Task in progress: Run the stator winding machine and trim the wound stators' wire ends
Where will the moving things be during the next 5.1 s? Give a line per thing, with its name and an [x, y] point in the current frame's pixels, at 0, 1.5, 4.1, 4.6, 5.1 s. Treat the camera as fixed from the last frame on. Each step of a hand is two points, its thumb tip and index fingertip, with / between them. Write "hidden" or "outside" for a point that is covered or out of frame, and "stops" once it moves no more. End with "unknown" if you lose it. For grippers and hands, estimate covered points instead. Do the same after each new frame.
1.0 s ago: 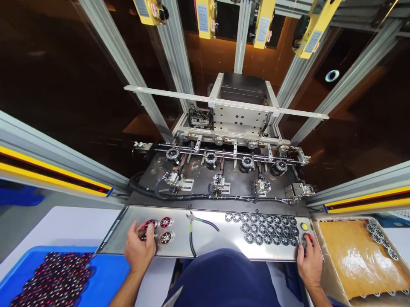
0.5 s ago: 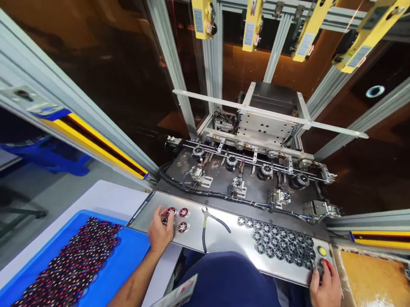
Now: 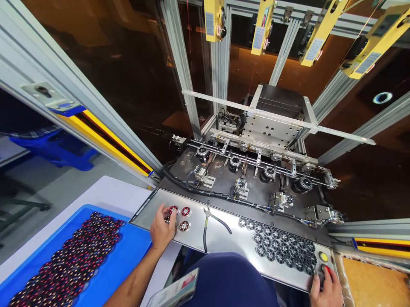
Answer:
right hand: [315, 277]/[323, 265] [316, 277]/[323, 267] [201, 158]/[201, 155] [206, 149]/[210, 148] [204, 146]/[207, 146]

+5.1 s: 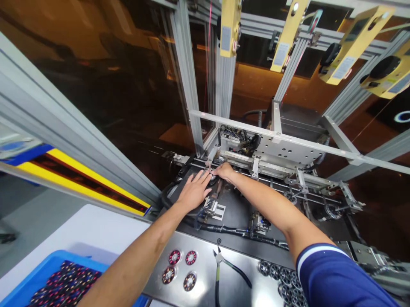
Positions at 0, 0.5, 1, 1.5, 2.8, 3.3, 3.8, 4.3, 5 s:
left hand: [209, 188]/[213, 176] [207, 190]/[212, 176] [222, 196]/[221, 180] [252, 204]/[251, 188] [298, 223]/[291, 207] [294, 219]/[294, 203] [291, 221]/[296, 205] [330, 224]/[338, 215] [321, 226]/[337, 220]
right hand: [212, 168]/[214, 168] [242, 187]/[247, 190] [249, 195]/[249, 192] [250, 174]/[252, 172] [295, 209]/[294, 204] unknown

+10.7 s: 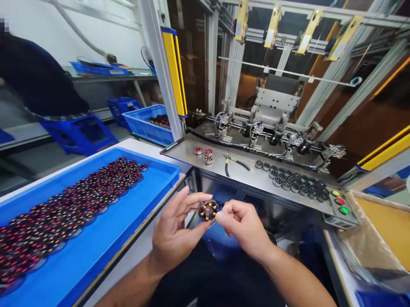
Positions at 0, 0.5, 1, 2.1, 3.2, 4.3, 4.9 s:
copper-wound stator: [208, 211] [230, 220] [231, 203] [238, 213] [238, 221] [235, 223] [240, 226]
left hand: [211, 218]/[187, 188] [228, 229]/[216, 195] [234, 213]/[217, 177] [238, 221]/[230, 189] [241, 230]/[242, 213] [238, 232]/[241, 214] [240, 234]/[247, 216]
right hand: [212, 214]/[224, 222] [236, 229]/[241, 232] [242, 230]/[237, 228] [241, 228]/[246, 237] [249, 224]/[251, 227] [257, 241]/[253, 223] [256, 224]/[256, 233]

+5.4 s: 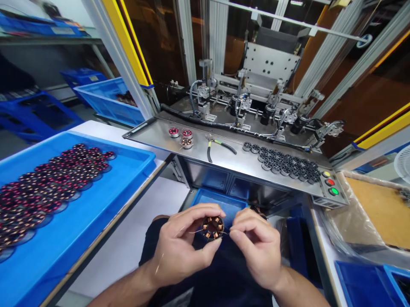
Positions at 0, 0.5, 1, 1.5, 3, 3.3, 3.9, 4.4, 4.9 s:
copper-wound stator: [213, 228] [217, 238] [218, 237] [214, 233] [223, 227] [222, 231] [220, 234] [226, 241] [223, 238]
left hand: [216, 235]/[221, 217] [220, 251]/[226, 226] [227, 258]/[229, 228] [222, 243]/[213, 223] [221, 244]/[221, 221] [223, 242]/[213, 221] [217, 257]/[214, 223] [220, 242]/[237, 236] [219, 246]/[234, 227]
right hand: [230, 230]/[229, 238] [230, 263]/[231, 231] [231, 255]/[227, 253] [235, 236]/[227, 240] [242, 228]/[236, 240] [235, 219]/[234, 237] [234, 222]/[234, 232] [241, 262]/[233, 257] [236, 254]/[229, 242]

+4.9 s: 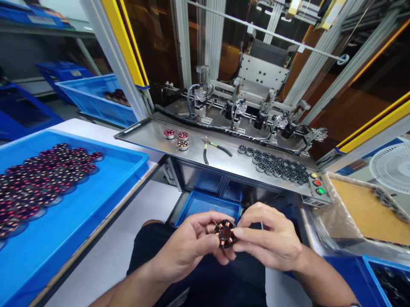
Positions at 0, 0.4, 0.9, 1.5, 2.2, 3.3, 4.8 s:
copper-wound stator: [225, 234] [208, 235] [203, 223] [215, 218] [226, 221] [232, 221] [202, 244]
left hand: [222, 241]/[234, 224] [187, 251]/[198, 225] [190, 253]/[207, 212] [202, 230]/[223, 207] [218, 234]/[218, 205] [225, 238]/[222, 200] [198, 254]/[209, 235]
right hand: [238, 247]/[232, 236] [229, 229]/[222, 242] [225, 222]/[220, 230] [231, 218]/[230, 226] [236, 211]/[236, 219] [226, 232]/[238, 212] [236, 216]/[234, 220]

